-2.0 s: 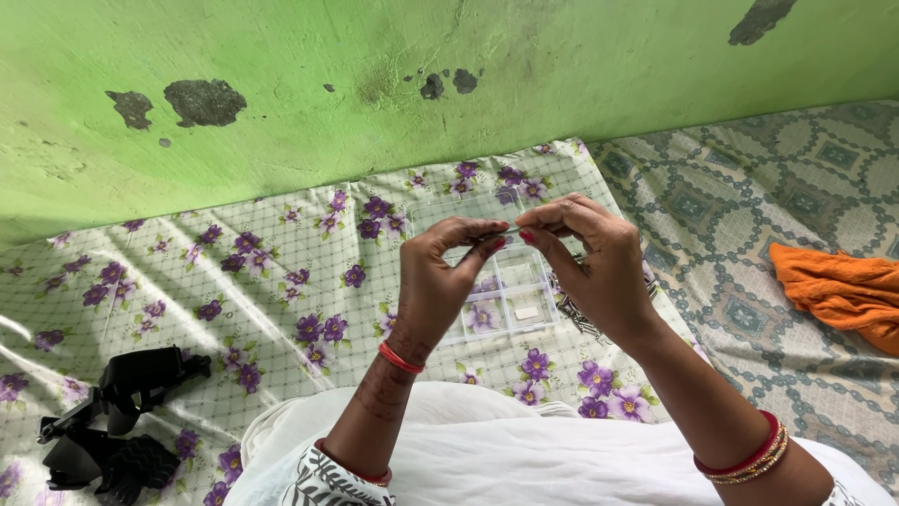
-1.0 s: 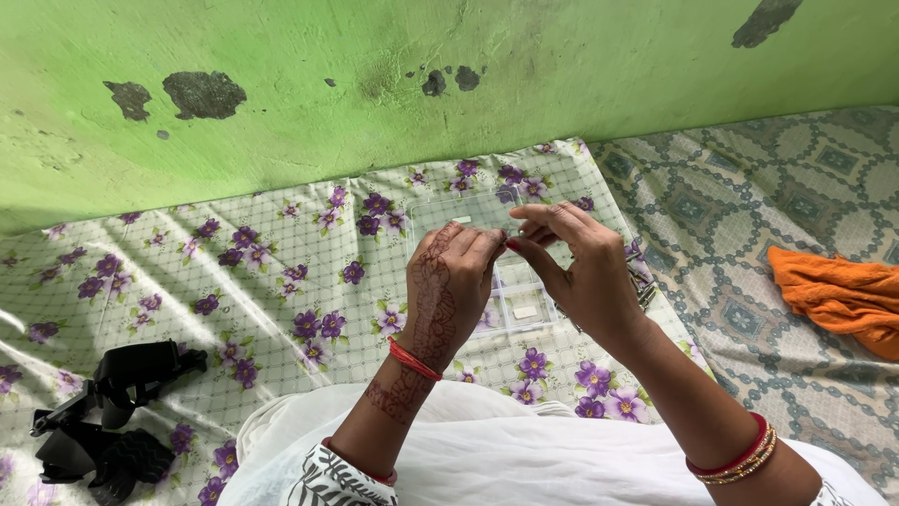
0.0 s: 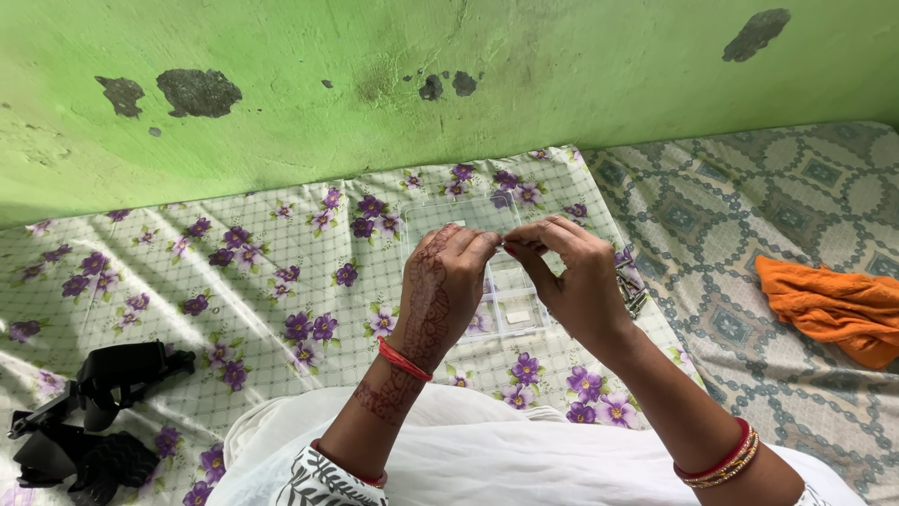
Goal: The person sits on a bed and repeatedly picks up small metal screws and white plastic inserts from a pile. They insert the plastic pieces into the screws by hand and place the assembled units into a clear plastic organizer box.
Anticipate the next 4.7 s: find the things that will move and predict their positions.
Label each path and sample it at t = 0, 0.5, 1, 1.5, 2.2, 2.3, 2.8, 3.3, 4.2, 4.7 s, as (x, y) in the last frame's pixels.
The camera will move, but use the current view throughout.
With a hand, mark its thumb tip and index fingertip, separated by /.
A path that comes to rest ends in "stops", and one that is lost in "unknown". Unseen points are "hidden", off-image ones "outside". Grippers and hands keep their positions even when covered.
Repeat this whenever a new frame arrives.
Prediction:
clear plastic organizer box: (472, 273) (472, 273) (472, 273) (472, 273) (472, 273) (472, 273) (472, 273) (471, 269) (456, 257) (451, 260)
small metal screw: (501, 243) (504, 239) (501, 241) (501, 244) (504, 242) (504, 242) (511, 273) (520, 323) hidden hidden
left hand: (488, 249)/(492, 235) (490, 246)/(492, 234) (488, 245)/(485, 235) (492, 246)/(488, 235) (494, 248)/(493, 235) (494, 245)/(490, 232) (482, 275)/(489, 271) (490, 335)/(492, 340) (459, 324)/(466, 315) (459, 322)/(466, 320)
right hand: (510, 248)/(507, 237) (509, 251)/(506, 232) (509, 253)/(508, 230) (511, 249)/(509, 234) (514, 246)/(512, 231) (515, 245)/(514, 230) (530, 274)/(527, 271) (539, 313)/(537, 318) (591, 319)/(607, 317) (581, 313)/(601, 313)

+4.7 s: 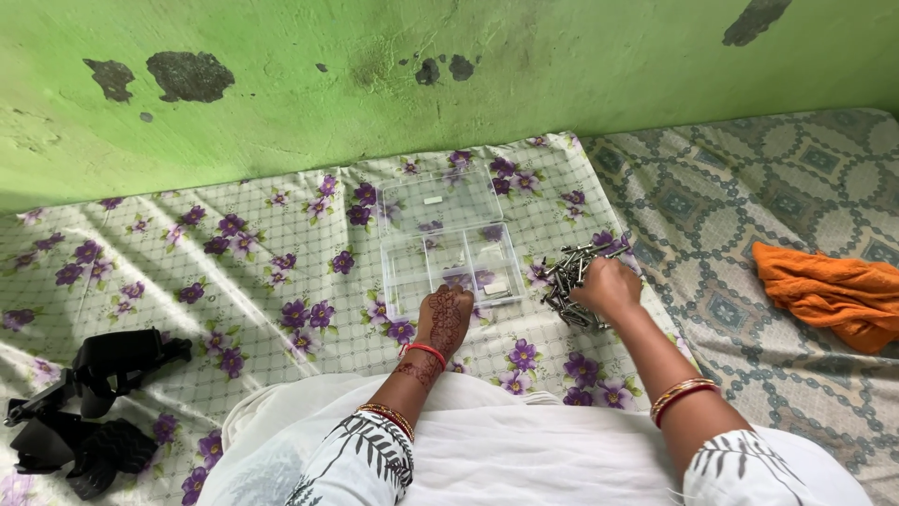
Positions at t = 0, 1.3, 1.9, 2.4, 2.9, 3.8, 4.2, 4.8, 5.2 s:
left hand: (455, 306)/(462, 304) (487, 223)/(486, 205) (478, 217)/(482, 207) (477, 221)/(485, 205) (480, 220)/(487, 206) (485, 224)/(485, 210) stops
right hand: (576, 297)/(596, 297) (534, 210)/(530, 205) (514, 223)/(511, 210) (509, 218)/(511, 206) (516, 218)/(511, 204) (513, 221)/(511, 207) (512, 222)/(509, 210) stops

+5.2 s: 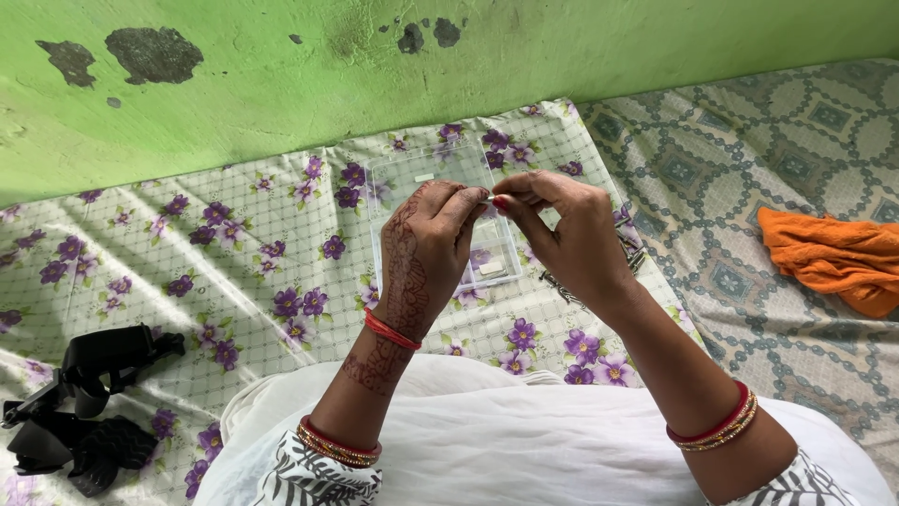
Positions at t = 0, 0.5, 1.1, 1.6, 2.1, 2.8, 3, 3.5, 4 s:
right hand: (500, 204)/(497, 189) (505, 203)/(502, 183) (502, 204)/(500, 183) (505, 198)/(500, 184) (504, 197)/(501, 182) (510, 195)/(503, 183) (510, 195)/(507, 180) (507, 201)/(507, 183) (514, 191)/(504, 183)

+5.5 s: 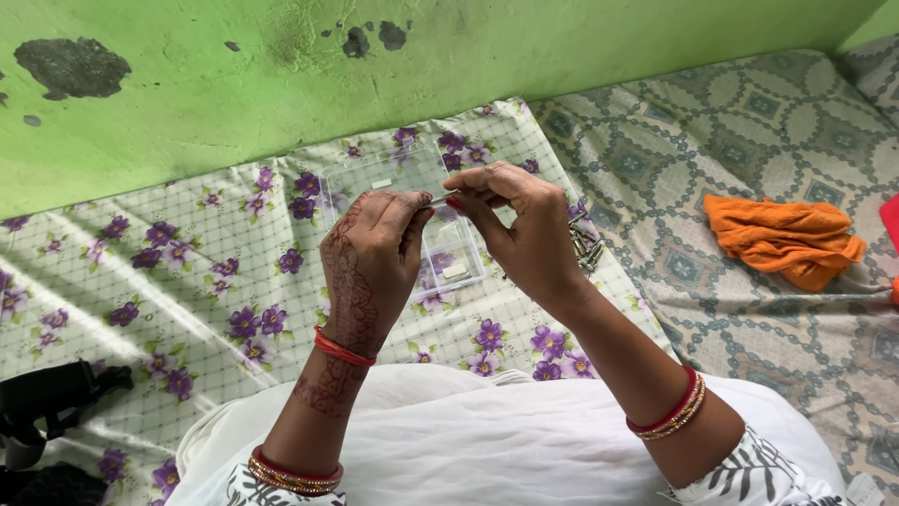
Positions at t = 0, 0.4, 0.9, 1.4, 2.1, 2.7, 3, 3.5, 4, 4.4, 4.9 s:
small metal screw: (440, 200) (439, 197) (435, 200) (431, 200) (455, 277) (459, 277) (464, 278) (451, 279) stops
left hand: (430, 210)/(422, 198) (425, 206)/(419, 196) (428, 209)/(419, 197) (431, 210)/(423, 196) (443, 277)/(442, 285) (448, 282)/(449, 284) (454, 279)/(449, 282) (456, 260)/(454, 263) (443, 243)/(436, 241) (423, 239)/(421, 236) (451, 232)/(437, 192)
right hand: (451, 199)/(449, 181) (449, 202)/(447, 184) (453, 196)/(451, 185) (451, 198)/(447, 184) (522, 232)/(520, 214) (569, 249)/(565, 234) (537, 256)/(539, 233) (535, 260)/(554, 239) (543, 262)/(535, 250) (563, 243)/(547, 245) (465, 201)/(457, 190)

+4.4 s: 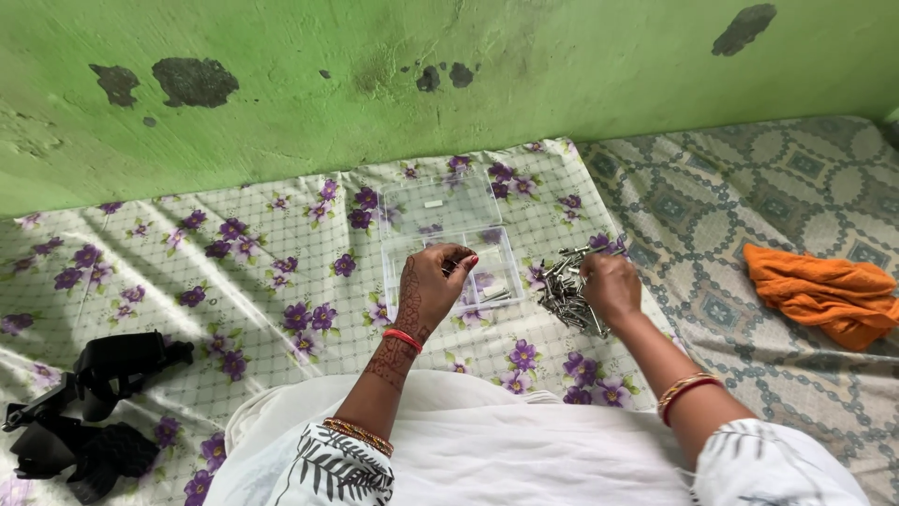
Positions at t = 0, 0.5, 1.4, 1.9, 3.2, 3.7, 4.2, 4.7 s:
small metal screw: hidden (512, 225) (501, 239) (502, 236) (517, 195) stops
left hand: (474, 258)/(471, 255) (504, 253)/(496, 215) (490, 246)/(489, 236) (488, 243)/(488, 230) (490, 204)/(492, 186) (491, 203)/(491, 187) (491, 204)/(496, 186) (489, 210)/(491, 192)
right hand: (601, 276)/(584, 276) (521, 225)/(516, 215) (513, 249)/(509, 235) (513, 239)/(512, 229) (529, 197)/(529, 184) stops

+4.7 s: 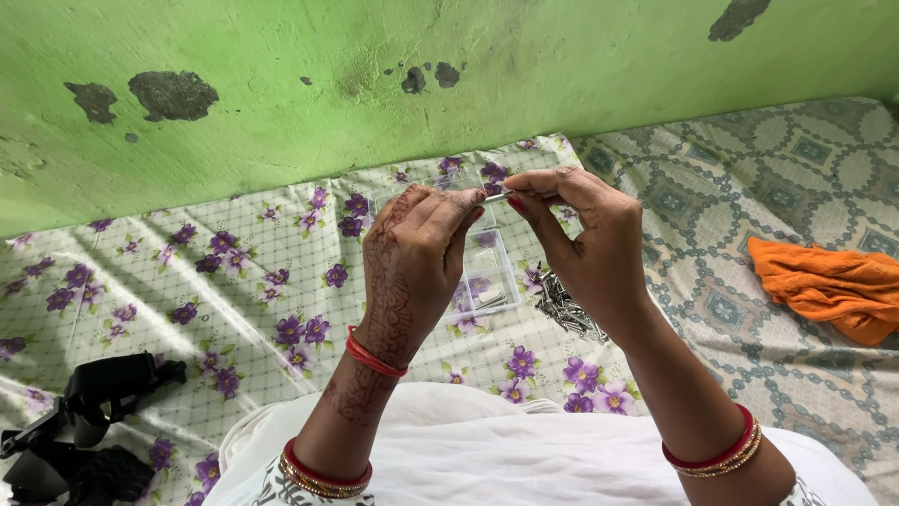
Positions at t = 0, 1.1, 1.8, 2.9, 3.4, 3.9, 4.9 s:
right hand: (514, 196)/(513, 181) (498, 213)/(495, 189) (499, 213)/(500, 177) (499, 213)/(499, 190) (503, 205)/(503, 185) (502, 210)/(502, 182) (506, 204)/(505, 187)

